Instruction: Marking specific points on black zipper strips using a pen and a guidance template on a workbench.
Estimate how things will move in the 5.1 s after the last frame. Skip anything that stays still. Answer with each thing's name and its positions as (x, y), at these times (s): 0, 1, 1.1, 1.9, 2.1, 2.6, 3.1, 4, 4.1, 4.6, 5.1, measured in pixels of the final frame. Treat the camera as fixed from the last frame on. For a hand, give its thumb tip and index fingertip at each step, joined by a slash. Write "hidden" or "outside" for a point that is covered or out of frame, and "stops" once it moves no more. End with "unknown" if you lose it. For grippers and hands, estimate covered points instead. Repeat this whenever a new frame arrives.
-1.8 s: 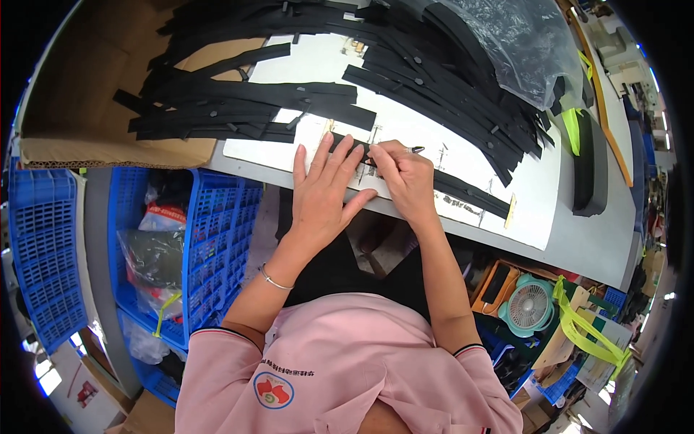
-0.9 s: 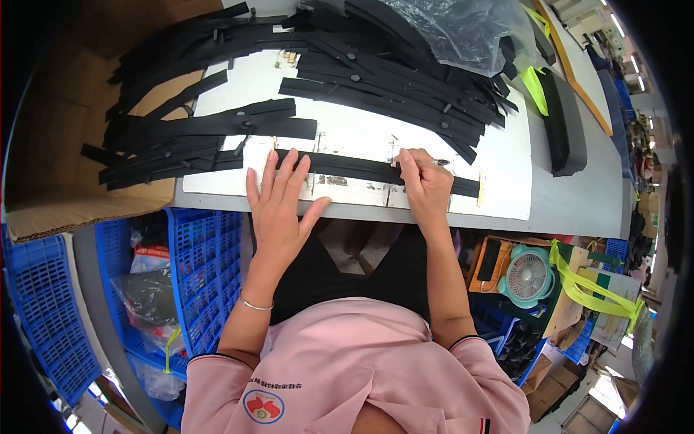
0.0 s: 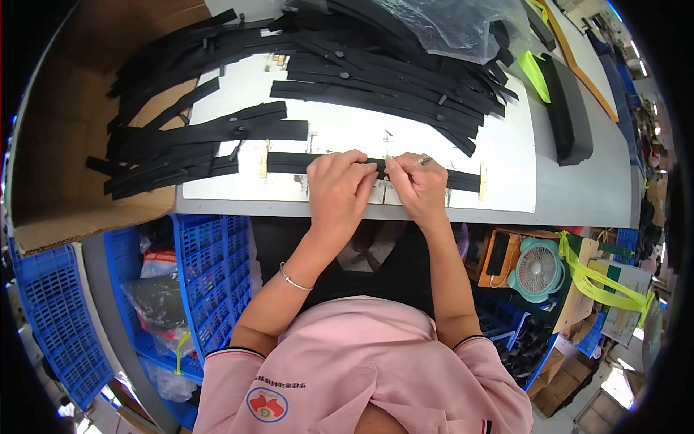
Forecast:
marking pen: (412, 165) (449, 163) (448, 163) (438, 205) (460, 214) (467, 214) (366, 155) (345, 166) (344, 166) (420, 165) (420, 165)
black zipper strip: (376, 168) (392, 116) stops
black zipper strip: (202, 132) (196, 134) (193, 135) (354, 166) (381, 167) (382, 172) (390, 170) (391, 172) (391, 173) (382, 171) (382, 172)
left hand: (371, 177)/(372, 168) (257, 122)/(252, 110) (255, 119)/(252, 109) (408, 176)/(411, 160) (373, 186)/(377, 164) (315, 198)/(304, 164) (325, 197)/(308, 163) (328, 198)/(307, 164) (327, 198)/(307, 164) (322, 197)/(304, 166) (375, 205)/(371, 167)
right hand: (389, 163)/(390, 172) (441, 144)/(443, 123) (442, 145)/(444, 124) (423, 203)/(437, 180) (448, 202)/(462, 183) (466, 199)/(470, 180) (335, 156)/(332, 152) (318, 166)/(320, 170) (317, 167)/(320, 171) (401, 156)/(398, 162) (396, 157)/(395, 160)

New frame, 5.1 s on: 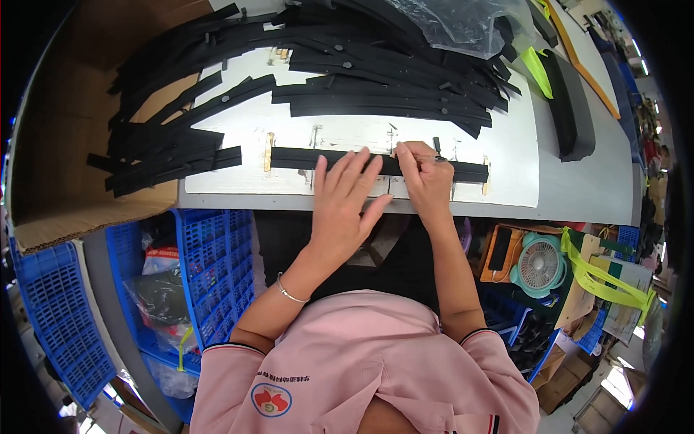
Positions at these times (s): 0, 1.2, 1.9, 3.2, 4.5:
marking pen: (423, 157) (483, 170) (474, 171) (495, 175) (470, 197)
black zipper strip: (385, 165) (386, 164) (381, 165) (394, 115) (390, 115)
black zipper strip: (193, 116) (193, 116) (193, 116) (193, 116) (382, 159)
left hand: (379, 198)/(374, 159) (371, 192)/(374, 165) (435, 180)/(440, 169) (389, 134)/(389, 111) (377, 190)/(375, 154)
right hand: (399, 150)/(398, 152) (469, 155)/(458, 162) (458, 159)/(454, 161) (484, 161)/(472, 166) (456, 193)/(464, 171)

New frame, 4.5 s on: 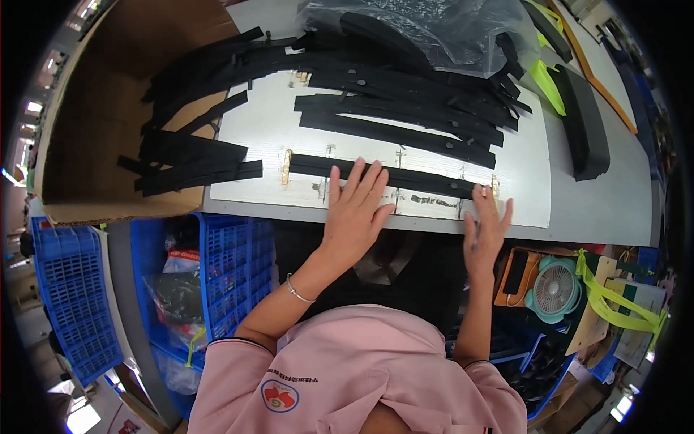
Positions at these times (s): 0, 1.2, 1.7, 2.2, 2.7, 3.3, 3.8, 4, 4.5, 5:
marking pen: (479, 217) (369, 164) (363, 172) (410, 181) (433, 178) (431, 183) (476, 190) (496, 187) (487, 189) (481, 189)
black zipper strip: (395, 178) (408, 182) (406, 183) (394, 182) stops
left hand: (388, 208)/(386, 173) (349, 211)/(325, 172) (348, 212)/(324, 173) (346, 212)/(321, 175) (364, 219)/(338, 171) unknown
right hand: (466, 214)/(473, 191) (344, 162)/(345, 161) (340, 172)/(341, 175) (382, 173)/(376, 176) (413, 168)/(412, 174) (411, 174)/(409, 187) (456, 178)/(447, 185) (480, 175)/(471, 179) (473, 177)/(464, 182) (467, 177)/(464, 179)

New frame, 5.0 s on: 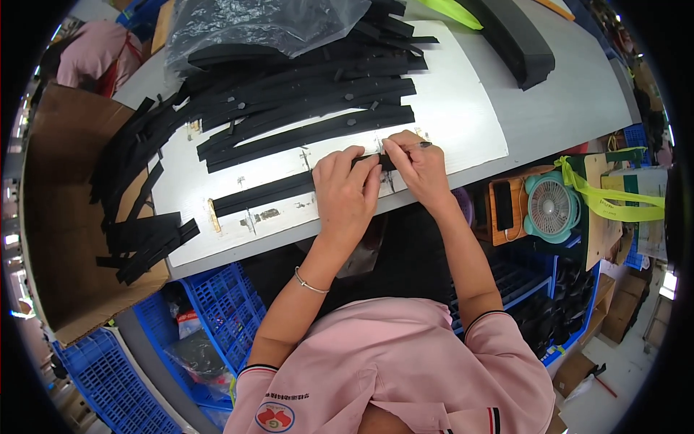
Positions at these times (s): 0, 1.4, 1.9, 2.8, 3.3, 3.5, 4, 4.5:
marking pen: (410, 148) (441, 144) (431, 142) (420, 142) (364, 213) (389, 200) (436, 184) (330, 178)
black zipper strip: (311, 182) (311, 137) (306, 140) stops
black zipper strip: (158, 252) (158, 252) (151, 249) (152, 238) (271, 204) (290, 195) (311, 186) (307, 185)
left hand: (375, 171)/(374, 159) (335, 160)/(324, 128) (164, 230)/(159, 221) (183, 214)/(177, 204) (333, 187)/(335, 172) (311, 206)/(304, 181) (270, 230)/(244, 208) (272, 226)/(247, 202)
right hand: (388, 143)/(388, 146) (421, 133)/(411, 145) (408, 133)/(401, 141) (397, 137)/(389, 141) (355, 204)/(353, 183) (377, 199)/(375, 174) (421, 174)/(420, 156) (300, 178)/(291, 171)

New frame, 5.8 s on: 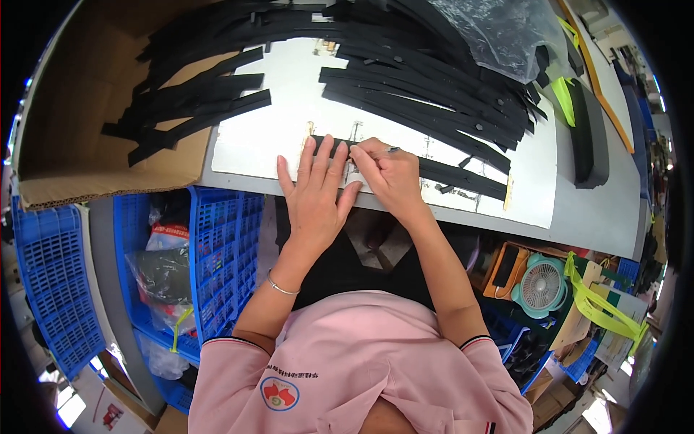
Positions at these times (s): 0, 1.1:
marking pen: (378, 153) (453, 166)
left hand: (355, 185)/(343, 148) (407, 204)/(407, 170)
right hand: (356, 151)/(355, 157) (436, 155)/(431, 163)

